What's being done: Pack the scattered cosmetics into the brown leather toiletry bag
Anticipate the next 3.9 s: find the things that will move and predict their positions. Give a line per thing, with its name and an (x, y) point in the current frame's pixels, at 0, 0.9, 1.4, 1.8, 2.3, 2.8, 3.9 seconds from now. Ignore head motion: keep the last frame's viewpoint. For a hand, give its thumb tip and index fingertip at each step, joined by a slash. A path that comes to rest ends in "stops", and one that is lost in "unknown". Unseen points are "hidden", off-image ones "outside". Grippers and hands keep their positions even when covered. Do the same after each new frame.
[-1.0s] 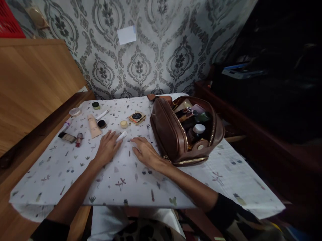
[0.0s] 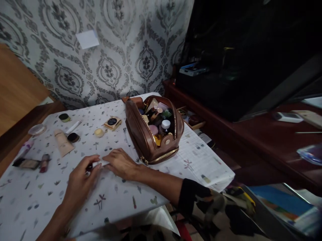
white tube with black cap: (100, 163) (105, 146) (107, 156) (107, 152) (104, 150) (111, 151) (106, 151)
left hand: (100, 164)/(99, 158) (108, 149)/(108, 146) (107, 150)/(105, 164) (105, 148)/(107, 150) (102, 148)/(99, 144) (102, 148)/(105, 146) (96, 147)/(98, 147)
right hand: (104, 167)/(104, 163) (109, 155)/(105, 152) (107, 151)/(107, 146) (108, 150)/(110, 148) (106, 155)/(104, 152) (113, 155)/(112, 151) (117, 154)/(115, 154)

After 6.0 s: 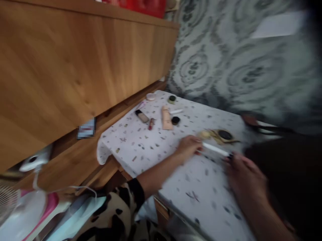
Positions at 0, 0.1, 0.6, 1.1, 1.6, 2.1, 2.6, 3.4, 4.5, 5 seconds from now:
white tube with black cap: (216, 149) (214, 148) (215, 148) (217, 148) (220, 151) (222, 151) (221, 152) (222, 155) (223, 154) (243, 163)
left hand: (208, 142)/(200, 141) (207, 144)/(200, 141) (208, 140)/(196, 146) (210, 147)/(204, 139) (212, 142)/(200, 148) (213, 143)/(200, 149) (211, 143)/(200, 149) (213, 145)/(200, 151) (215, 146)/(200, 153) (235, 156)/(213, 159)
right hand: (226, 155)/(234, 157) (230, 154)/(235, 154) (236, 157)/(236, 152) (242, 158)/(239, 153) (246, 157)/(241, 157) (263, 157)/(239, 155) (260, 156)/(236, 156) (249, 156)/(239, 167) (252, 157)/(241, 163) (282, 174)/(267, 172)

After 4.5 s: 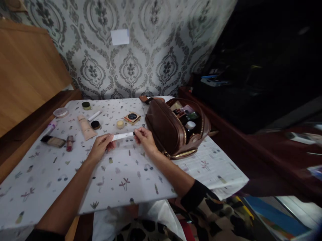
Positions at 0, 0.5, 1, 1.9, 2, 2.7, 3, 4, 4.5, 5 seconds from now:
white tube with black cap: (123, 136) (128, 137) (137, 142) (138, 157) (136, 156) (137, 162) (138, 159) (204, 102) (182, 103) (177, 107)
left hand: (115, 135)/(114, 145) (121, 136)/(120, 144) (128, 141)/(125, 152) (129, 158)/(127, 154) (128, 158)/(125, 154) (132, 158)/(132, 167) (132, 166)/(128, 159) (179, 146)/(187, 129) (173, 144)/(185, 138) (168, 144)/(183, 138)
right hand: (132, 129)/(136, 134) (139, 132)/(138, 134) (148, 135)/(149, 142) (157, 143)/(151, 149) (160, 143)/(150, 149) (150, 151)/(150, 155) (150, 147)/(150, 153) (225, 98)/(224, 100) (186, 97)/(184, 95) (182, 101)/(178, 102)

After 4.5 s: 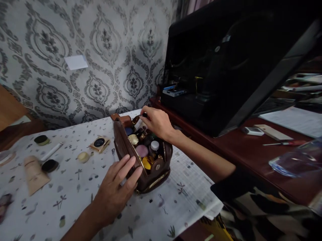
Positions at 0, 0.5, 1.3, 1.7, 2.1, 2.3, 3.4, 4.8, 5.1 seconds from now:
left hand: (131, 179)/(141, 169) (127, 178)/(140, 170) (127, 179)/(140, 170) (128, 178)/(140, 170) (127, 179)/(140, 170) (127, 179)/(140, 169) (128, 178)/(140, 169) (61, 152)/(55, 147) (61, 150)/(56, 149)
right hand: (141, 116)/(140, 114) (141, 120)/(139, 120) (139, 120)/(139, 121) (141, 116)/(138, 118) (143, 116)/(139, 116) (141, 120)/(143, 121) (135, 122)/(136, 118) (118, 137)/(117, 139) (84, 183)/(78, 187)

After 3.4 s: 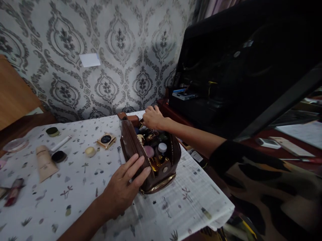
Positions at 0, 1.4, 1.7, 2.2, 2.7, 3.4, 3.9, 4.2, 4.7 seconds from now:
slim white cosmetic pen with pink band: (61, 143) (61, 143) (61, 143) (61, 143) (61, 143) (68, 146) (79, 152) (76, 163) (81, 182)
left hand: (134, 177)/(148, 170) (70, 145)/(64, 139) (69, 143)/(65, 142) (65, 152)/(55, 147) (62, 149)/(56, 143) (70, 149)/(69, 147) (79, 152)/(80, 151) (70, 168)/(72, 163) (72, 195)/(75, 180)
right hand: (143, 122)/(144, 119) (131, 136)/(129, 137) (94, 176)/(88, 180) (90, 170)/(91, 172) (92, 171)/(93, 173) (96, 168)/(95, 172) (97, 167)/(97, 171) (97, 168)/(95, 174) (96, 170)/(94, 176)

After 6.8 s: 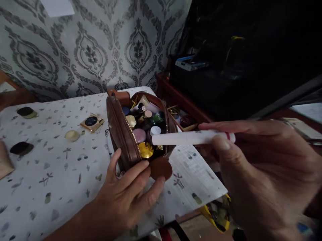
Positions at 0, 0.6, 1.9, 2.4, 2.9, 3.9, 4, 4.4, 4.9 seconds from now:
slim white cosmetic pen with pink band: (192, 139) (170, 111) (134, 103) hidden hidden (131, 103) (131, 104) (128, 102) (124, 95)
left hand: (145, 188)/(162, 179) (148, 184)/(154, 180) (148, 187)/(159, 177) (148, 190)/(158, 177) (145, 187)/(158, 177) (139, 190)/(157, 177) (139, 188)/(157, 177) (140, 188)/(157, 177) (141, 178)/(150, 163)
right hand: (209, 135)/(217, 125) (188, 112)/(178, 99) (139, 92)/(139, 98) (130, 105)/(126, 107) (133, 102)/(131, 102) (134, 100)/(132, 98) (135, 100)/(132, 97) (130, 100)/(128, 97) (133, 93)/(130, 93)

